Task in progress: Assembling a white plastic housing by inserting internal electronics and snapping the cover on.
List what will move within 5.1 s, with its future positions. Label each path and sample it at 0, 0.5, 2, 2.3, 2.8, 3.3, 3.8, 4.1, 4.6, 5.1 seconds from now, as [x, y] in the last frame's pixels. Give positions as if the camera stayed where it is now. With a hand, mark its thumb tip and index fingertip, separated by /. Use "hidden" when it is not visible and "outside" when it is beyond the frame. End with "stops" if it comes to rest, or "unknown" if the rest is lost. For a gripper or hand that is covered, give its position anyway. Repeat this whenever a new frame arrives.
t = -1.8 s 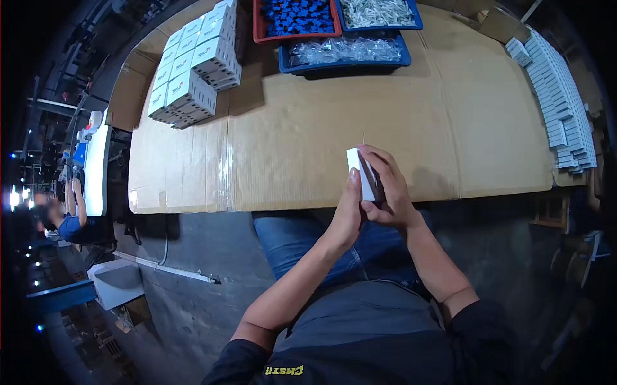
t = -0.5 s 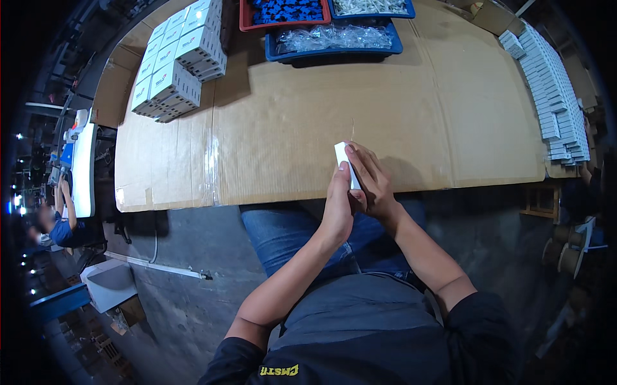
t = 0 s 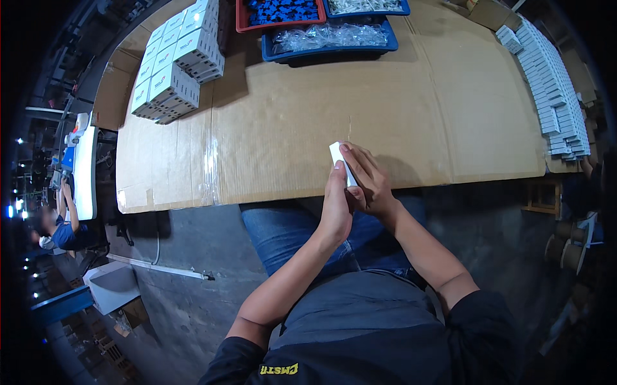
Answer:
left hand: [335, 162]/[355, 167] [333, 161]/[354, 166] [339, 159]/[356, 163] [339, 159]/[358, 159] [339, 160]/[352, 154] [324, 160]/[326, 142] [335, 157]/[359, 169] [338, 160]/[363, 172] [328, 152]/[346, 149] [343, 157]/[362, 162]
right hand: [348, 191]/[343, 147] [344, 188]/[342, 144] [353, 184]/[348, 147] [354, 184]/[347, 147] [357, 183]/[346, 145] [341, 185]/[341, 143] [344, 177]/[350, 138] [347, 180]/[351, 140] [332, 191]/[344, 129] [347, 191]/[352, 142]

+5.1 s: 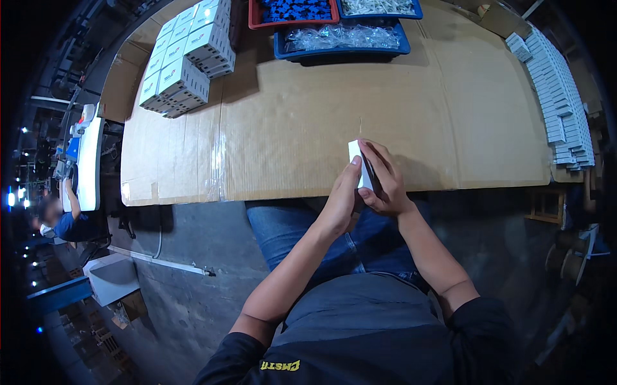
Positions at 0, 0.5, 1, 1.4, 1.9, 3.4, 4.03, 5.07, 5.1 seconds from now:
white plastic housing base: [359, 167] [360, 169] [358, 169] [355, 168] [341, 161] stops
white square housing cover: [365, 167] [366, 168] [364, 168] [362, 167] [346, 160] stops
left hand: [354, 158]/[371, 164] [353, 162]/[370, 171] [352, 163]/[368, 169] [350, 163]/[367, 169] [337, 155]/[324, 131] [349, 170]/[335, 139] [358, 186]/[328, 137] [339, 180]/[343, 147] [337, 180]/[342, 147]
right hand: [356, 192]/[363, 144] [366, 194]/[365, 149] [370, 190]/[362, 149] [369, 191]/[359, 149] [353, 181]/[357, 145] [359, 181]/[353, 155] [370, 162]/[349, 149] [350, 184]/[353, 152] [349, 184]/[352, 153]

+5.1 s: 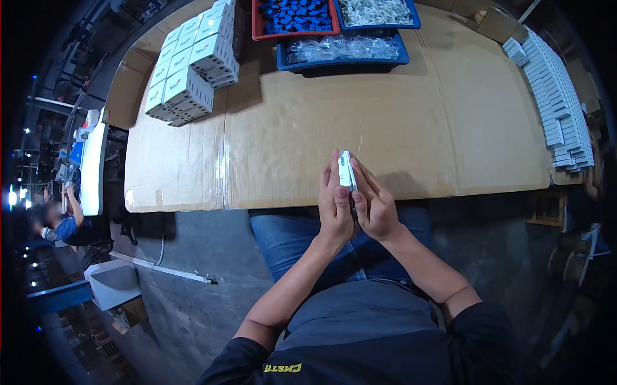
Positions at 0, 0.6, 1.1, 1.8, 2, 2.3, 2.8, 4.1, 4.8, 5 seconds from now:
white plastic housing base: [345, 173] [334, 179] [331, 179] [319, 173] [337, 177] [339, 176] [354, 179] [335, 179] [338, 176] [352, 178]
white square housing cover: [350, 172] [338, 178] [338, 178] [326, 172] [342, 175] [345, 173] [360, 178] [336, 170] [342, 173] [355, 177]
left hand: [339, 188]/[344, 157] [344, 201]/[323, 148] [336, 196]/[329, 159] [289, 168]/[315, 145] [315, 161]/[327, 152] [325, 163]/[340, 162] [344, 172]/[368, 173] [319, 166]/[355, 166] [318, 166]/[339, 154] [365, 197]/[328, 146]
right hand: [351, 193]/[353, 162] [338, 184]/[337, 164] [342, 192]/[336, 171] [334, 205]/[343, 167] [345, 188]/[344, 162] [360, 187]/[352, 158] [359, 200]/[358, 159] [388, 156]/[360, 160] [382, 158]/[359, 158] [378, 159]/[359, 156]

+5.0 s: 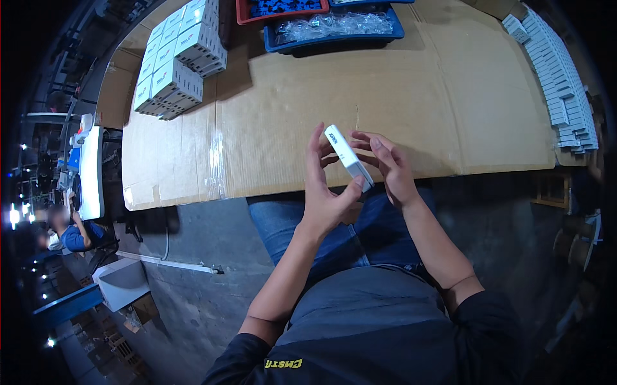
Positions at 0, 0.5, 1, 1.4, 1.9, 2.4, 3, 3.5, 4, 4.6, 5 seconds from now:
white plastic housing base: [348, 159] [337, 154] [334, 155] [335, 157] [329, 167] [332, 163] [323, 144] [319, 134] stops
white square housing cover: [352, 157] [341, 152] [339, 153] [339, 156] [348, 153] [367, 143] [363, 126] [372, 135] stops
left hand: [363, 178]/[321, 126] [354, 170]/[311, 126] [342, 162]/[320, 131] [344, 163]/[323, 133] [322, 160]/[326, 139] [316, 159]/[324, 134] [328, 166]/[300, 125] [327, 152]/[301, 113] [329, 151]/[299, 116] [324, 148]/[302, 120] [325, 147]/[304, 119]
right hand: [376, 137]/[355, 135] [347, 176]/[339, 139] [346, 172]/[337, 149] [349, 171]/[338, 154] [359, 154]/[362, 172] [383, 133]/[371, 135] [392, 140]/[394, 132] [382, 147]/[382, 128] [394, 93]/[393, 83] [369, 18]/[378, 15] [402, 14]/[397, 15]

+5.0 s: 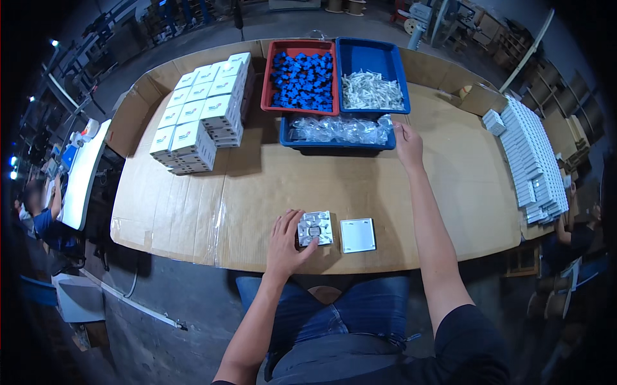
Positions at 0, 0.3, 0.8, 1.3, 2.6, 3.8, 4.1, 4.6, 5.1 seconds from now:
small clear plastic bag: [388, 123] [393, 148] [345, 229] [335, 232] [337, 230] [332, 238] [333, 238] [339, 235] [334, 240]
left hand: [315, 240]/[302, 214] [303, 238]/[290, 216] [335, 225]/[336, 226] [324, 227]/[331, 227] [333, 237]/[330, 234] [329, 238]/[328, 232] [331, 240]/[330, 237] [338, 246]/[335, 247] [322, 232]/[328, 230]
right hand: [397, 125]/[392, 125] [404, 152]/[403, 145] [354, 229]/[354, 212] [344, 223]/[334, 228] [344, 236]/[341, 231] [337, 241]/[334, 231] [338, 244]/[334, 232] [346, 235]/[346, 230] [341, 241]/[340, 236]

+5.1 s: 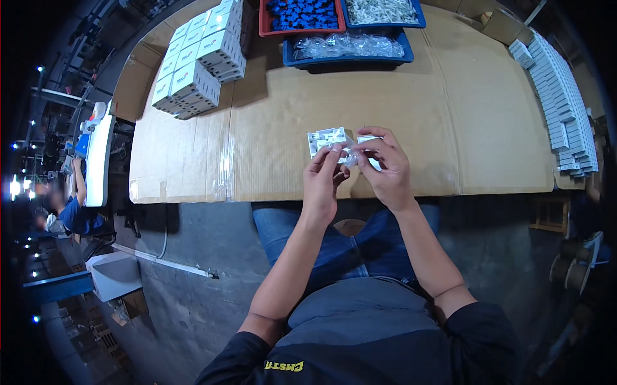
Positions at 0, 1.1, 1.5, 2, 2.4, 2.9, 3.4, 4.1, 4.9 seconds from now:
small clear plastic bag: [349, 157] [347, 171] [353, 182] [358, 188] [360, 194] [350, 196] [345, 194] [351, 202] [345, 201]
small white plastic part: hidden hidden hidden hidden hidden hidden hidden outside [383, 7]
left hand: [335, 149]/[343, 147] [355, 182]/[353, 160] [356, 172]/[363, 178] [352, 173]/[366, 184] [354, 178]/[369, 187] [345, 173]/[364, 189] [340, 174]/[358, 199] [347, 184]/[365, 210] [338, 179]/[360, 208]
right hand: [358, 157]/[355, 151] [358, 165]/[353, 147] [361, 161]/[353, 160] [361, 164]/[344, 163] [355, 177]/[339, 179] [367, 169]/[359, 162] [401, 22]/[399, 19] outside [387, 8]/[382, 5]

